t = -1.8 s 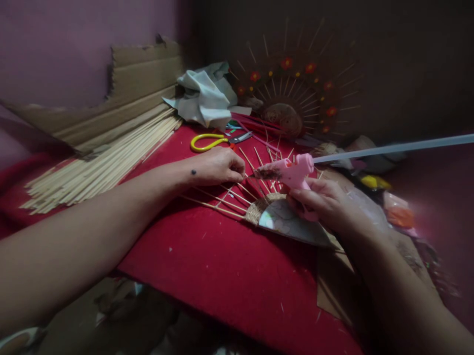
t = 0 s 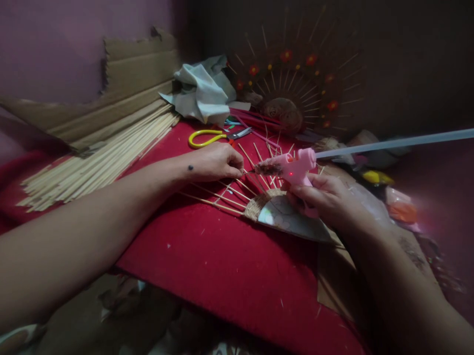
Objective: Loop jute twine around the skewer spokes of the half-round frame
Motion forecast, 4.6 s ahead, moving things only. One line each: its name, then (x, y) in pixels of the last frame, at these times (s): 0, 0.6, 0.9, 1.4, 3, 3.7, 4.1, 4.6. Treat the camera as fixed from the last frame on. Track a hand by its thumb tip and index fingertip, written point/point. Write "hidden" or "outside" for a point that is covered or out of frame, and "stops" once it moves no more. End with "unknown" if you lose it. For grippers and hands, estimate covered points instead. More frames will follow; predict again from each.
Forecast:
pink hot glue gun: (295, 170) (294, 169) (296, 170) (293, 171) (462, 346) hidden hidden hidden
jute twine: (244, 174) (244, 173) (244, 173) (244, 174) (252, 178) (250, 165) stops
left hand: (242, 176)/(237, 179) (243, 176)/(238, 179) (242, 175)/(237, 179) (242, 176)/(236, 180) (241, 174)/(238, 178) (241, 165)/(243, 165) (244, 165)/(249, 169) (242, 165)/(246, 170)

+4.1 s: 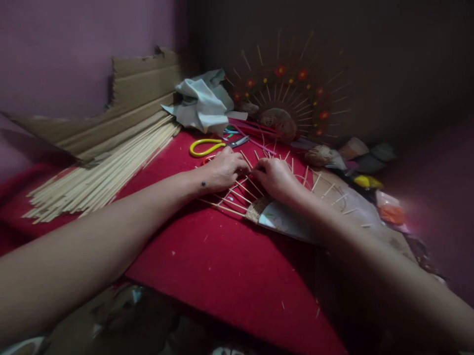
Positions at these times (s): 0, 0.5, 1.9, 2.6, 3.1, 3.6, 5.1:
jute twine: (250, 173) (249, 173) (248, 175) (248, 175) (248, 175) (254, 180) (275, 205)
left hand: (243, 172)/(248, 176) (242, 172)/(245, 177) (244, 179)/(245, 179) (243, 179)/(245, 179) (243, 179)/(244, 179) (248, 180)/(246, 179) (250, 181)/(248, 181)
right hand: (253, 171)/(251, 174) (252, 172)/(249, 175) (250, 174)/(248, 177) (251, 178)/(248, 179) (249, 178)/(247, 179) (263, 177)/(257, 177) (326, 205)/(324, 210)

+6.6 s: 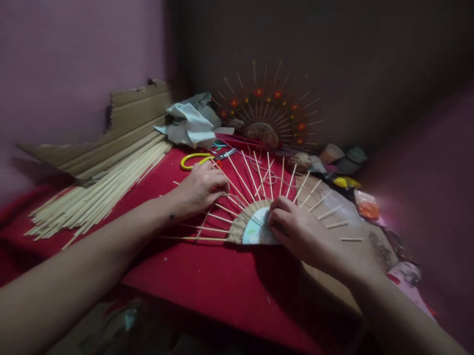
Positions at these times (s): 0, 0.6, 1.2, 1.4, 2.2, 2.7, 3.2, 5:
pink hot glue gun: (411, 294) hidden hidden hidden hidden hidden hidden (348, 225)
jute twine: (256, 220) (256, 179) (210, 159) (210, 160) (257, 191) (260, 187) (258, 179) (254, 180)
left hand: (228, 191)/(224, 197) (229, 191)/(224, 198) (229, 192)/(225, 200) (227, 192)/(224, 201) (227, 200)/(225, 201) (229, 193)/(231, 184) (240, 189)/(236, 192) (239, 184)/(236, 188)
right hand: (276, 224)/(272, 230) (279, 166)/(279, 170) (205, 147)/(204, 148) (208, 146)/(206, 148) (285, 181)/(283, 184) (280, 178)/(278, 182) (269, 160)/(265, 162) (342, 244)/(324, 242)

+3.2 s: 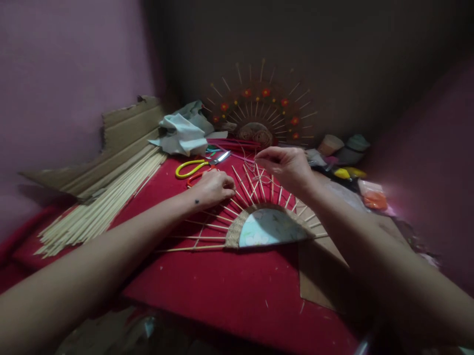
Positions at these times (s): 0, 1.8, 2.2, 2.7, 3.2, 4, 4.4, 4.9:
pink hot glue gun: hidden (340, 220) (270, 193) (267, 192) (265, 191) stops
jute twine: (250, 179) (248, 181) (238, 184) stops
right hand: (258, 160)/(255, 162) (337, 241)/(319, 239) (269, 206)/(273, 217) (265, 205)/(267, 215) (262, 206)/(267, 216) (262, 206)/(268, 217) (259, 206)/(270, 217) (259, 207)/(273, 216)

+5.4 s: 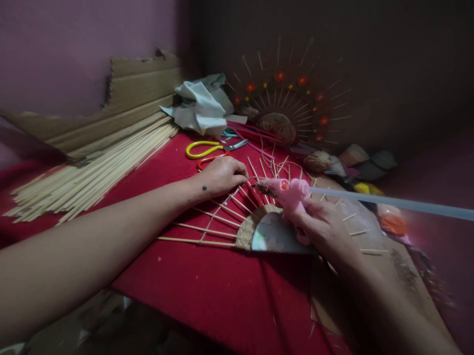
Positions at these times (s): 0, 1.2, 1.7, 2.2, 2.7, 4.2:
pink hot glue gun: (291, 195) (315, 196) (306, 196) (297, 195) (288, 195) (288, 199)
jute twine: (251, 178) (258, 177) (264, 178) (261, 176) (252, 176) (254, 178)
right hand: (282, 210)/(290, 223) (305, 211)/(306, 223) unknown

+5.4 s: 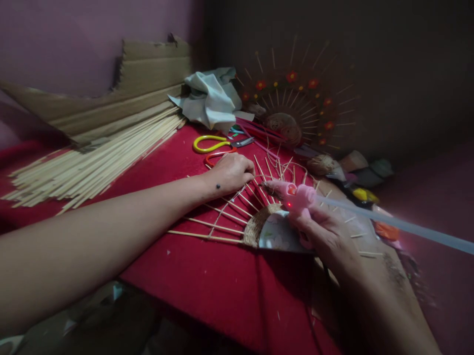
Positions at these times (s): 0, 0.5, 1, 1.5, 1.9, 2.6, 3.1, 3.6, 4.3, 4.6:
pink hot glue gun: (297, 200) (345, 252) (390, 301) hidden hidden hidden hidden hidden hidden hidden
left hand: (251, 176)/(252, 179) (251, 176)/(252, 179) (253, 175)/(254, 178) (254, 177)/(256, 180) (251, 174)/(255, 176) (254, 179)/(255, 179) (253, 178)/(255, 178) (251, 171)/(254, 172) (257, 178)/(257, 178) (253, 187)/(246, 187)

